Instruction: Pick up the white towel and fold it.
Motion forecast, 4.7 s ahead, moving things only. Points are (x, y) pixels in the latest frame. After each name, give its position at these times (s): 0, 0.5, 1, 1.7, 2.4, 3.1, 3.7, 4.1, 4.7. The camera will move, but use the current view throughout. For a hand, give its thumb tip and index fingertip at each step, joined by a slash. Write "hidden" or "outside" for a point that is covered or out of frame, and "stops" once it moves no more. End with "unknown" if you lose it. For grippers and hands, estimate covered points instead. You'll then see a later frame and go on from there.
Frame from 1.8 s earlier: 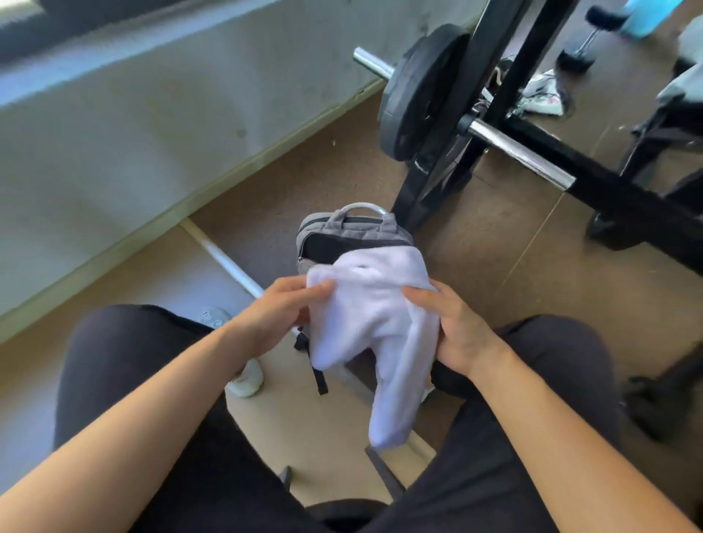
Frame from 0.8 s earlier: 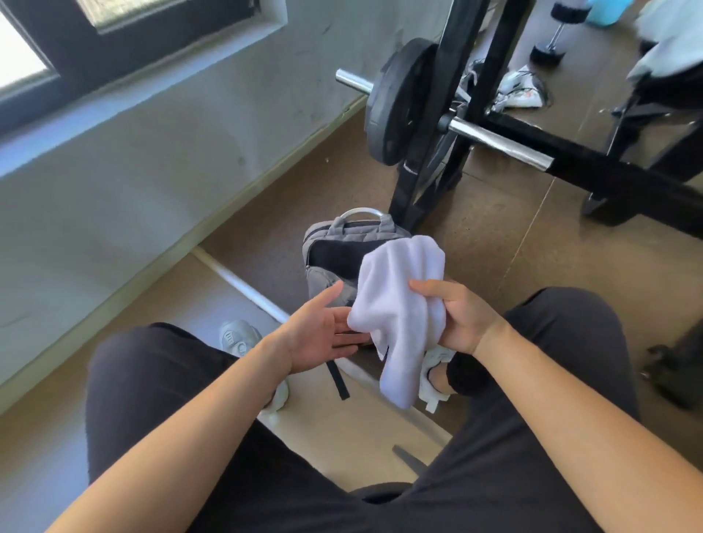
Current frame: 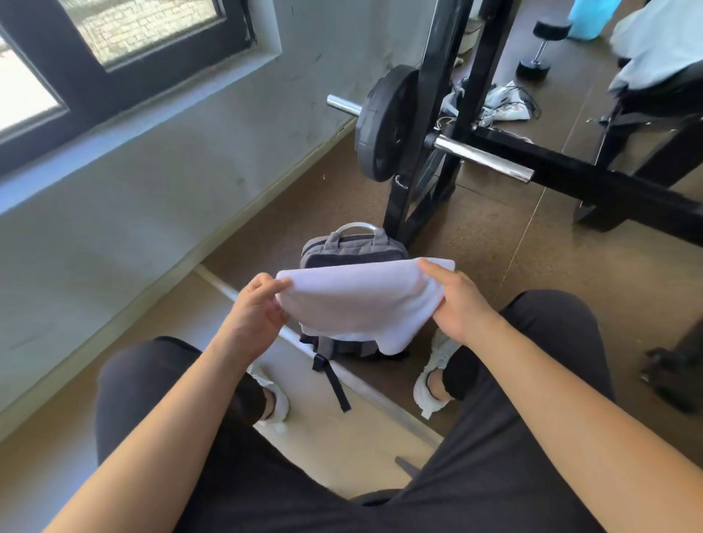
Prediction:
white towel: (365, 301) (356, 335) (340, 321) (363, 326) (354, 345) (351, 348) (349, 344) (334, 351) (334, 351)
left hand: (295, 282)/(269, 289) (264, 309)/(265, 311) (253, 311)/(237, 294) (274, 333)/(277, 326) (328, 332)/(315, 343) (298, 334)/(305, 309) (331, 327)/(313, 332) (316, 316)/(326, 317) (254, 286)/(307, 298)
right hand: (418, 260)/(409, 264) (420, 286)/(408, 290) (416, 288)/(406, 284) (429, 280)/(426, 270) (380, 317)/(379, 305) (372, 321)/(366, 315) (387, 318)/(388, 303) (382, 296)/(367, 299) (358, 335)/(348, 337)

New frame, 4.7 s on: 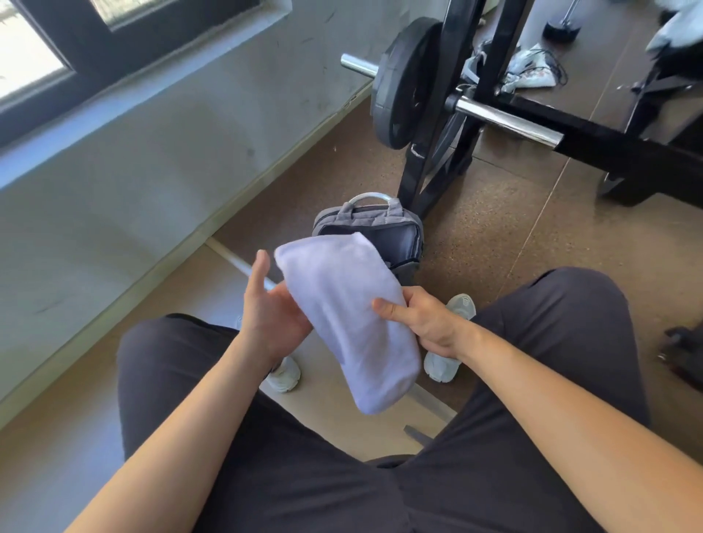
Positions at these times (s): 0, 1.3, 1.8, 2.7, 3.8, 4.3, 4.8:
white towel: (349, 319) (368, 301) (367, 293) (356, 289) (363, 312) (360, 349) (367, 321)
left hand: (269, 251)/(322, 266) (336, 282)/(347, 279) (330, 288)/(343, 283) (344, 298)/(342, 277) (321, 283)/(330, 297) (346, 370)/(352, 348) (362, 349)/(354, 302)
right hand: (374, 303)/(364, 305) (392, 284)/(387, 270) (378, 299)/(387, 259) (393, 278)/(401, 263) (398, 306)/(389, 314) (393, 339)/(381, 357) (383, 329)/(377, 302)

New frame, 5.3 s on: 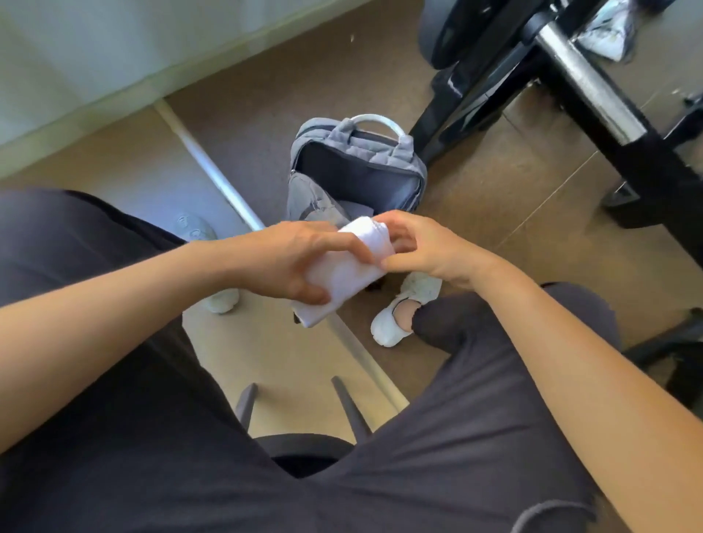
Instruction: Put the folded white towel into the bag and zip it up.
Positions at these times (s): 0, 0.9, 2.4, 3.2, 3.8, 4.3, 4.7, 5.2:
white towel: (344, 269) (372, 195) (347, 217) (353, 221) (349, 168) (349, 168) (349, 168) hidden
grey backpack: (354, 192) (358, 186) (359, 193) (356, 195) (359, 182) (354, 188) (356, 181) (356, 175)
left hand: (328, 295)/(373, 258) (341, 207)/(375, 205) (356, 240)/(380, 228) (350, 249)/(333, 208) (297, 158)/(296, 162) (291, 175)/(293, 166) (284, 169)/(287, 179) (299, 142)/(296, 153)
right hand: (377, 267)/(366, 233) (383, 231)/(404, 169) (390, 229)/(408, 169) (386, 230)/(403, 167) (341, 194)/(351, 166) (330, 228)/(319, 174) (341, 204)/(362, 207) (349, 161)/(356, 173)

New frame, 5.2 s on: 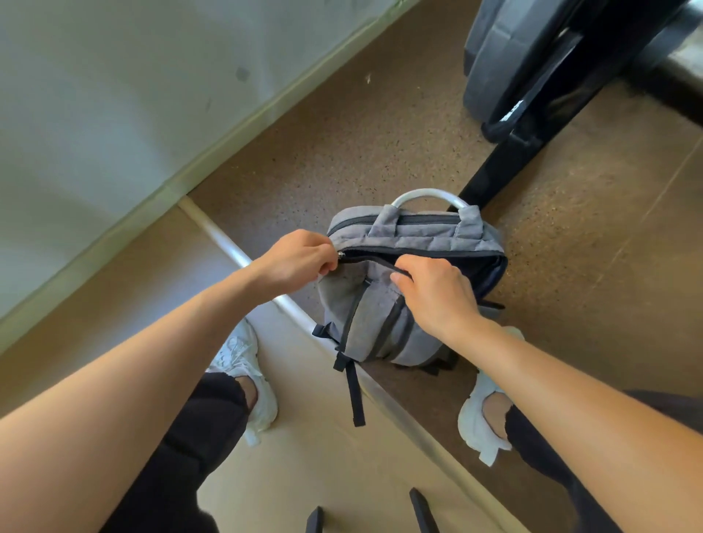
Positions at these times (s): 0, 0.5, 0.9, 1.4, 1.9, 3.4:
left hand: (327, 257)/(326, 274) (347, 259)/(332, 274) (335, 296)/(327, 274) (320, 271)/(304, 270) (422, 292)/(416, 260) (424, 286)/(432, 266)
right hand: (394, 269)/(406, 282) (337, 272)/(331, 262) (350, 258)/(343, 261) (434, 262)/(424, 256) (470, 267)/(480, 271) (516, 263)/(519, 259)

